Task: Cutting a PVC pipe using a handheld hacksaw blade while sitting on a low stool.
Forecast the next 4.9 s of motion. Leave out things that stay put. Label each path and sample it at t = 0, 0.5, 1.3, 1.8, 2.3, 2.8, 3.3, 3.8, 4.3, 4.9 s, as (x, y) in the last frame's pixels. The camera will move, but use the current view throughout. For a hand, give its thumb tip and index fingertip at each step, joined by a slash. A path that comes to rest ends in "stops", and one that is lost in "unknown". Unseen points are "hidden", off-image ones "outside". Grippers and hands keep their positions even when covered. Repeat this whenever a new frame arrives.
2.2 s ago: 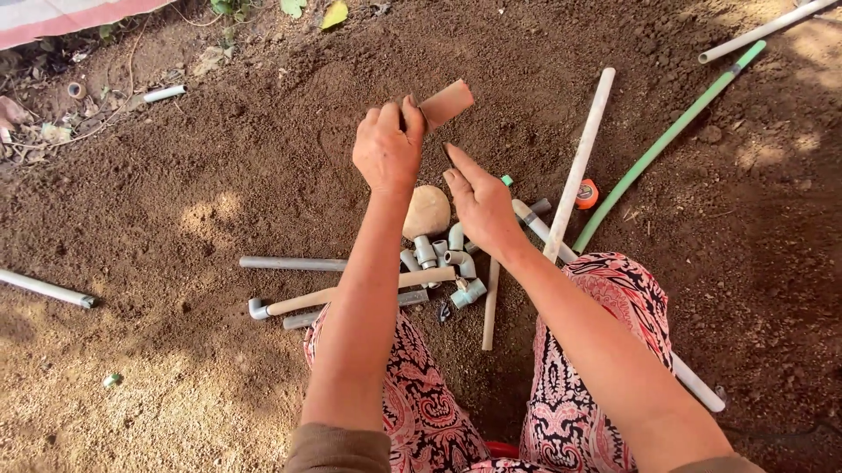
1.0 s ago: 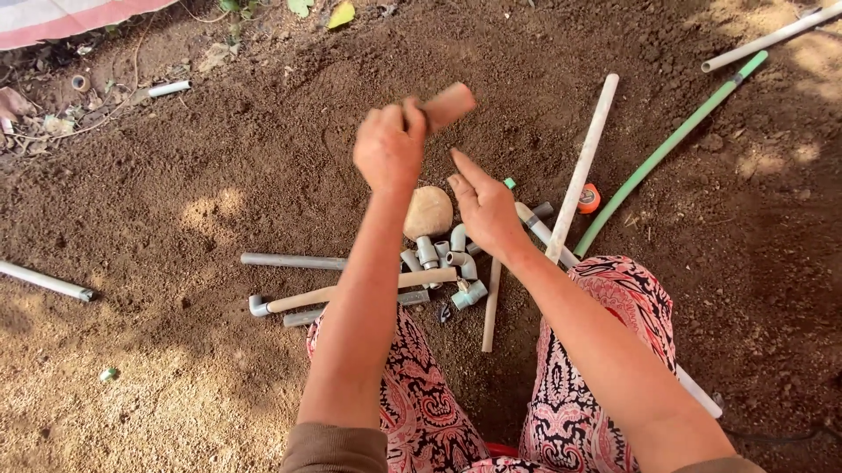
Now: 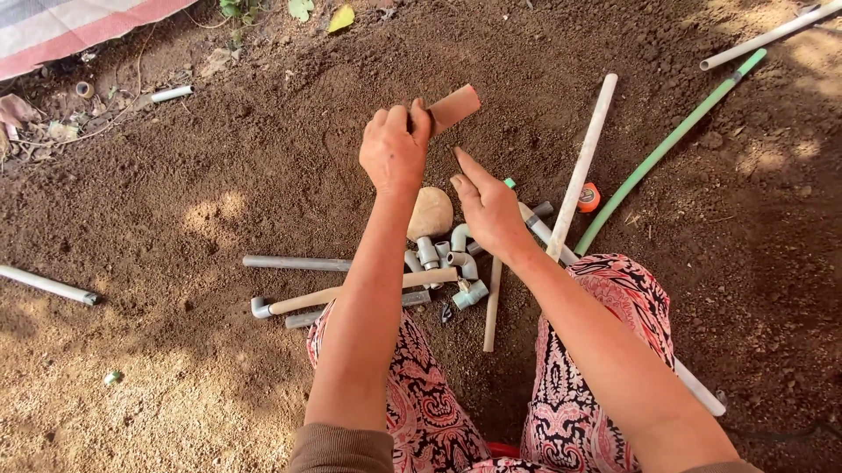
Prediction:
short reddish-brown PVC pipe: (442, 114) (432, 107) (440, 109) (423, 106) (415, 101) (425, 110) stops
left hand: (415, 102)/(408, 129) (407, 98)/(404, 126) (413, 101)/(410, 128) (397, 96)/(396, 123) (389, 97)/(388, 126) (396, 100)/(395, 126) (410, 100)/(405, 128) (405, 97)/(403, 123) stops

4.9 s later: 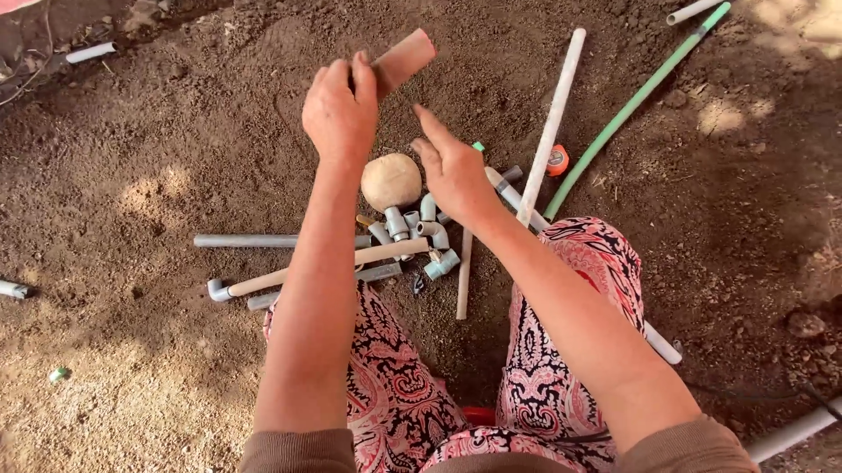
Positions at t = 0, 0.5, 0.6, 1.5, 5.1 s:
short reddish-brown PVC pipe: (389, 71) (376, 54) (375, 56) (367, 60) hidden
hacksaw blade with black grip: (413, 106) (401, 118) (401, 119) (404, 128) hidden
left hand: (359, 57)/(361, 84) (339, 48)/(344, 75) (338, 47)/(343, 74) (335, 44)/(334, 80) unknown
right hand: (418, 148)/(418, 105) (412, 150)/(412, 115) (410, 153)/(409, 114) (413, 163)/(411, 126) unknown

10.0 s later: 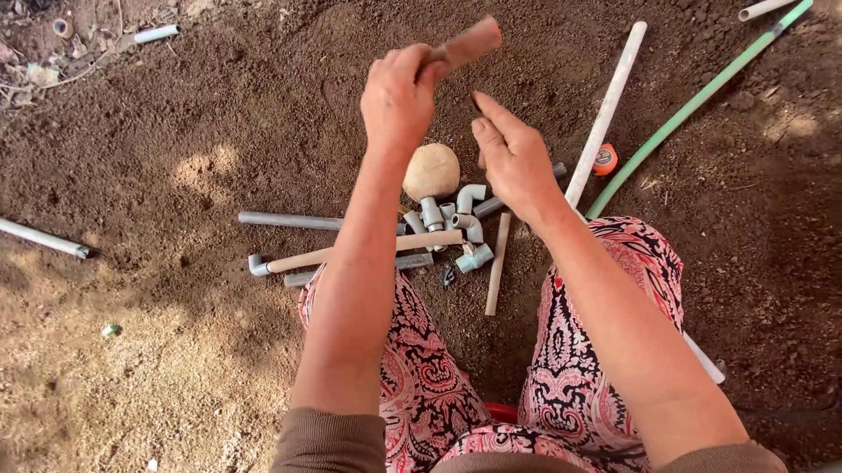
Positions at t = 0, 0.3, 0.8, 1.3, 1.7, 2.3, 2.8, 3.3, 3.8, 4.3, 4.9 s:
short reddish-brown PVC pipe: (450, 54) (460, 61) (458, 57) (435, 41) (434, 39) (463, 55) (458, 54) (427, 39) (430, 34) (459, 54) (435, 38)
left hand: (436, 60)/(429, 59) (445, 66)/(439, 64) (443, 62)/(435, 59) (423, 51)/(420, 52) (421, 51)/(417, 49) (443, 57)/(440, 55) (442, 56)/(436, 54) (418, 47)/(411, 42) (415, 46)/(408, 43) (442, 56)/(436, 56) (419, 47)/(416, 40)
right hand: (477, 125)/(477, 91) (479, 122)/(480, 90) (476, 126)/(479, 90) (469, 132)/(472, 95) (468, 134)/(469, 95) (475, 125)/(478, 86) (478, 124)/(481, 86) (463, 133)/(465, 96) (462, 135)/(463, 96) (475, 126)/(479, 90) (464, 132)/(467, 94)

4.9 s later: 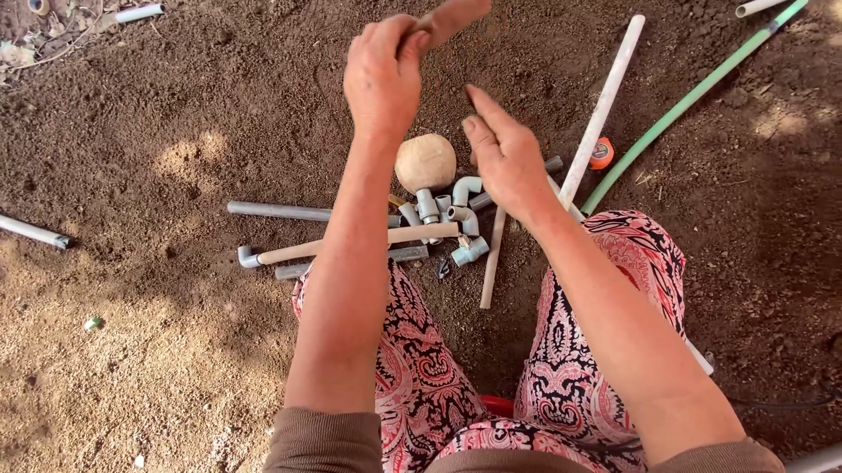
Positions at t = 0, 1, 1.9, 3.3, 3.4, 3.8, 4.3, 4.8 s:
short reddish-brown PVC pipe: (437, 25) (446, 34) (450, 35) (438, 35) (438, 33) (442, 33) (451, 33) (519, 80)
hacksaw blade with black grip: (466, 89) (469, 89) (472, 87) (464, 98) (463, 95) (465, 98) (474, 102) (530, 99)
left hand: (420, 34)/(417, 27) (430, 39)/(423, 35) (432, 39)/(425, 35) (423, 40)/(418, 34) (423, 37)/(419, 33) (426, 39)/(420, 33) (436, 40)/(436, 39) (486, 90)/(488, 86)
right hand: (466, 123)/(469, 83) (470, 124)/(474, 85) (470, 121)/(476, 82) (464, 124)/(466, 92) (464, 124)/(466, 91) (466, 127)/(467, 92) (461, 124)/(473, 99) (497, 100)/(512, 121)

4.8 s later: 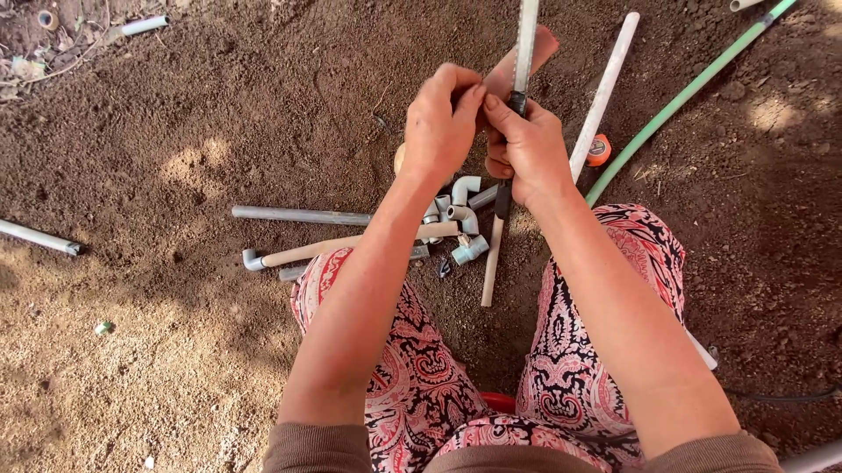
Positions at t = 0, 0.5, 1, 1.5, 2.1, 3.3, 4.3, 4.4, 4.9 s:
short reddish-brown PVC pipe: (507, 76) (514, 79) (506, 80) (497, 89) (486, 67) (446, 53) (438, 35) (425, 30) (447, 42)
hacksaw blade with black grip: (518, 95) (534, 82) (521, 85) (514, 94) (511, 68) (486, 89) (486, 80) stops
left hand: (474, 87)/(476, 83) (547, 75)/(553, 68) (509, 79)/(513, 78) (533, 95)/(541, 95) (490, 88)/(478, 75) (438, 61)/(427, 65) (437, 55)/(428, 59) (424, 44)/(414, 50) (442, 54)/(433, 59)
right hand: (485, 97)/(501, 117) (500, 91)/(509, 110) (493, 100)/(495, 105) (485, 108)/(486, 119) (473, 87)/(482, 97) (499, 112)/(488, 85) (494, 110)/(488, 82) (495, 118)/(489, 86) (497, 112)/(491, 78)

